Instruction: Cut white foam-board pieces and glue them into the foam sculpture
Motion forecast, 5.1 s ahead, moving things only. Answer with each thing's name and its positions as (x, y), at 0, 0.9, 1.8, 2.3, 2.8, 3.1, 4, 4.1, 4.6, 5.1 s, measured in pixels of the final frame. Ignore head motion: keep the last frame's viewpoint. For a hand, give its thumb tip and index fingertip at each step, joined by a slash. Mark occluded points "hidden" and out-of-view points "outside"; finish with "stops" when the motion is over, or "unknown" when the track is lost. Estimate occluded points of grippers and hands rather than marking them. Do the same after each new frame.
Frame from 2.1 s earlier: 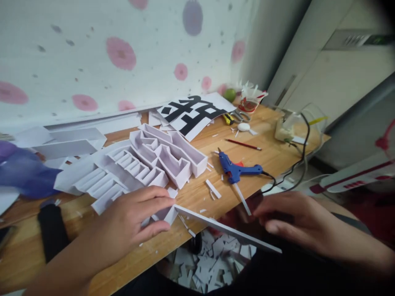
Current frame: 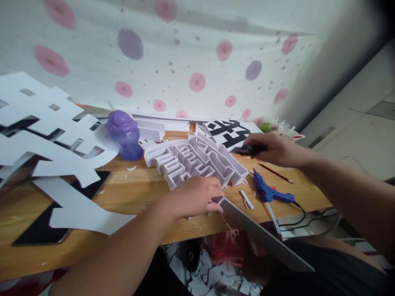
long white foam-board strip: (262, 233) (261, 220) (281, 244) outside (297, 276) (265, 240) (249, 215) (250, 214) (244, 200) (247, 201)
black utility knife: (252, 150) (241, 179) (245, 177) (282, 208) (373, 209) (273, 285) (240, 257) (239, 254) (233, 232) (231, 232)
left hand: (224, 212)/(224, 203) (217, 192)/(223, 196) (228, 189)/(234, 195) (285, 243)/(289, 250) (226, 284)/(231, 279) (223, 293)/(228, 292) (220, 257)/(221, 263) (220, 251)/(221, 255) (219, 231)/(219, 233) (222, 230)/(226, 224)
right hand: (252, 155)/(243, 151) (236, 189)/(240, 180) (245, 187)/(252, 177) (299, 237)/(299, 215) outside/(368, 227) outside/(269, 289) (259, 280)/(253, 268) (257, 273)/(254, 266) (252, 250)/(251, 247) (246, 248)/(247, 241)

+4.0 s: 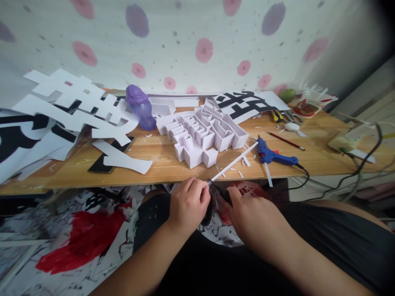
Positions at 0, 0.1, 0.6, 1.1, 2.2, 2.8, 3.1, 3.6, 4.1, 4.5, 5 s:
long white foam-board strip: (233, 163) (234, 163) (232, 154) stops
black utility knife: (226, 196) (226, 194) (224, 180) (223, 180) (219, 180) (224, 181) (226, 182) (230, 184) (240, 174) (269, 179) (266, 210)
small white foam-board piece: hidden hidden hidden hidden hidden hidden hidden (208, 173) (216, 178) (251, 194) (249, 198)
left hand: (204, 187)/(206, 191) (205, 183)/(206, 187) (207, 173)/(208, 176) (208, 171)/(212, 168) (212, 168)/(218, 167) (211, 169)/(216, 167) (212, 169)/(214, 168) (206, 166)/(207, 162) (212, 171)/(207, 169) (246, 196)/(240, 191) (250, 195)/(245, 204)
right hand: (234, 206)/(233, 200) (234, 201)/(233, 198) (234, 188)/(234, 188) (228, 187)/(232, 184) (225, 190)/(223, 184) unknown

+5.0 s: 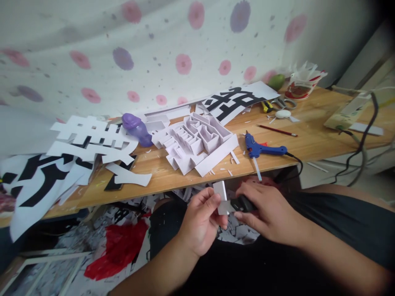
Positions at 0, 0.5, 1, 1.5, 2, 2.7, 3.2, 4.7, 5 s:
black utility knife: (242, 205) (242, 209) (243, 206) (235, 208) (225, 209) (225, 219) (219, 206) (223, 216) (220, 205)
small white foam-board piece: (220, 197) (223, 202) (229, 212) (223, 221) (203, 230) (209, 227) (215, 235) (211, 233) (216, 237)
left hand: (219, 194)/(219, 202) (221, 198)/(221, 206) (228, 209)/(232, 213) (221, 216)/(221, 224) (204, 226)/(203, 234) (210, 224)/(209, 233) (213, 231)/(214, 241) (209, 227)/(211, 238) (210, 229)/(212, 240)
right hand: (239, 207)/(239, 200) (238, 198)/(243, 204) (238, 195)/(242, 200) (231, 204)/(233, 205) (223, 212)/(225, 215) (221, 214)/(224, 218) (221, 212)/(221, 213) (220, 217)/(222, 218) (219, 208)/(223, 210)

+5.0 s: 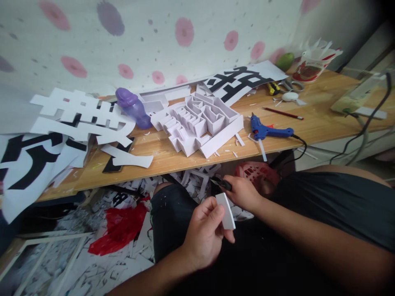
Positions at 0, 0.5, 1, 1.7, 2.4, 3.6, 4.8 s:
black utility knife: (225, 185) (233, 181) (234, 191) (231, 192) (229, 187) (227, 187) (240, 180)
small white foam-board piece: (226, 211) (213, 194) (219, 200) (223, 209) (223, 210) (225, 212) (221, 191)
left hand: (221, 204)/(222, 215) (207, 192)/(209, 201) (217, 194)/(211, 190) (219, 199)/(212, 196) (220, 202)/(212, 199) (220, 204)/(211, 200) (217, 192)/(211, 184)
right hand: (223, 188)/(227, 190) (217, 196)/(220, 191) (226, 191)/(229, 191) (226, 189)/(231, 192) (226, 186)/(229, 189) (226, 188)/(230, 190) (228, 189)/(230, 196)

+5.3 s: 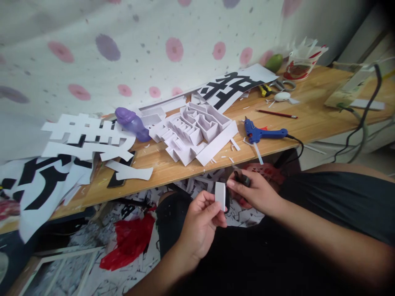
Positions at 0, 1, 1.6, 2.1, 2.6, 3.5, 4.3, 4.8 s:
black utility knife: (243, 179) (233, 199) (231, 203) (228, 198) (235, 188) hidden (284, 117) (284, 117)
small white foam-board piece: (220, 197) (219, 209) (216, 209) (217, 210) (214, 210) (185, 157) (191, 135) (194, 131)
blue hot glue gun: (260, 133) (260, 133) (260, 133) (260, 133) (260, 133) (260, 133) (262, 135) (251, 131)
left hand: (221, 203)/(217, 205) (219, 214)/(220, 224) (216, 214)/(216, 224) (216, 214)/(217, 225) (215, 213)/(219, 220) (180, 149)/(179, 149) (191, 133)/(195, 135) (188, 134)/(191, 131)
right hand: (227, 184)/(232, 189) (227, 194)/(231, 197) (226, 199)/(230, 201) (226, 198)/(227, 197) (219, 190)/(223, 195) unknown

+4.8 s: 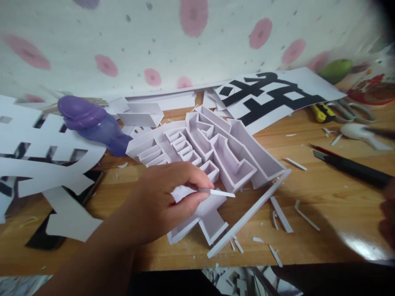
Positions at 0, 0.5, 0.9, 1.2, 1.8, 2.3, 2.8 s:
small white foam-board piece: (217, 193) (221, 198) (222, 206) (222, 206) (221, 203) (214, 195) (213, 190)
blue hot glue gun: (343, 217) (371, 250) (341, 245) (339, 245) (335, 238) (350, 245) (391, 270)
left hand: (201, 195)/(208, 195) (207, 194)/(207, 196) (209, 199)/(210, 201) (207, 199)/(209, 200) (207, 196)/(205, 194) (198, 187)/(193, 183) (194, 184)/(188, 177)

